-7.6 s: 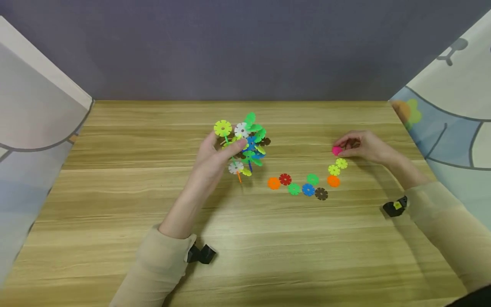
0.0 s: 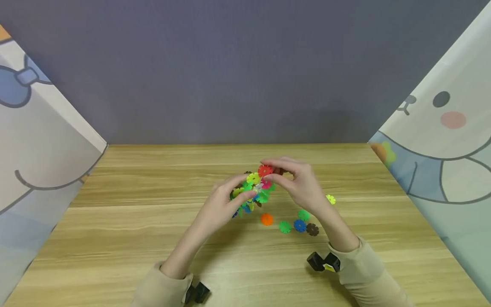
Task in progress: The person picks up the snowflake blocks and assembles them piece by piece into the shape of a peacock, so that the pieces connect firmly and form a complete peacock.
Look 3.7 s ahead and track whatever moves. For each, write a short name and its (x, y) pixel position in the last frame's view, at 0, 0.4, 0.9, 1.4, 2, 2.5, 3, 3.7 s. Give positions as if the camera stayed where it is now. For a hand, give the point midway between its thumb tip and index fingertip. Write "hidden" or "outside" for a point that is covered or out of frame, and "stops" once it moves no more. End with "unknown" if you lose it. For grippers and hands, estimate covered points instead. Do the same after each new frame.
multicolored snowflake block assembly: (252, 194) (252, 194) (252, 198) (252, 206) (253, 206) (254, 206) (218, 177) (217, 177)
pink snowflake disc: (266, 183) (265, 185) (267, 185) (270, 188) (270, 187) (269, 187) (225, 151) (223, 151)
red snowflake disc: (265, 171) (265, 173) (263, 169) (264, 166) (264, 166) (264, 166) (210, 143) (208, 143)
left hand: (257, 188) (256, 188) (255, 187) (257, 190) (258, 191) (259, 192) (215, 161) (210, 161)
right hand: (263, 172) (261, 175) (259, 168) (260, 169) (259, 169) (258, 169) (268, 161) (247, 174)

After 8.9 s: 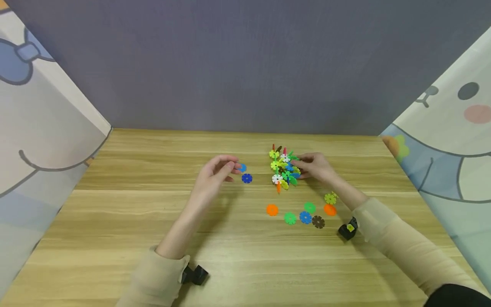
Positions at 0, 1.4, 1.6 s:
right hand: (295, 161) (243, 180) (243, 180)

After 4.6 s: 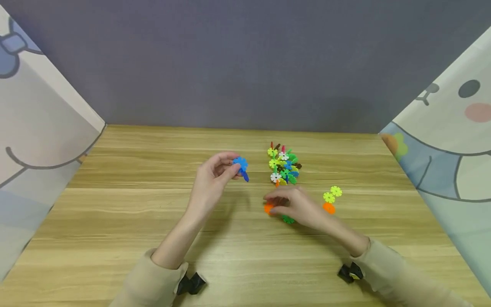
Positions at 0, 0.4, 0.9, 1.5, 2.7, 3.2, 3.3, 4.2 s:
light blue snowflake disc: (240, 165) (242, 166) (244, 167) (246, 169) (252, 178) (250, 181) (250, 181) (247, 171)
dark blue snowflake disc: (245, 176) (244, 177) (244, 178) (245, 180) (244, 188) (240, 188) (240, 188) (235, 173)
orange snowflake disc: (270, 209) (270, 208) (272, 209) (273, 198) (264, 175) (262, 179) (261, 180) (255, 179)
left hand: (239, 162) (241, 164) (241, 166) (243, 168) (250, 171) (251, 172) (251, 172) (248, 170)
right hand: (266, 210) (267, 213) (268, 214) (271, 202) (265, 178) (261, 183) (261, 184) (257, 185)

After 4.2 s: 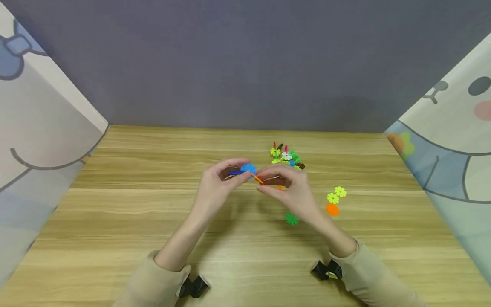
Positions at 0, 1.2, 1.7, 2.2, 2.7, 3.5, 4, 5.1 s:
light blue snowflake disc: (249, 171) (249, 172) (251, 173) (254, 176) (256, 180) (254, 183) (255, 175) (248, 174)
dark blue snowflake disc: (236, 173) (236, 168) (238, 168) (242, 171) (244, 174) (244, 176) (246, 166) (241, 166)
orange snowflake disc: (257, 179) (253, 182) (254, 184) (257, 188) (257, 191) (253, 195) (251, 184) (246, 180)
green snowflake disc: (292, 218) (292, 218) (288, 212) (272, 174) (267, 177) (260, 183) (258, 181) (254, 185)
left hand: (250, 170) (248, 171) (249, 171) (252, 175) (255, 179) (255, 179) (248, 170) (241, 171)
right hand: (259, 185) (291, 223) (288, 215) (273, 174) (270, 179) (264, 186) (260, 188) (304, 209)

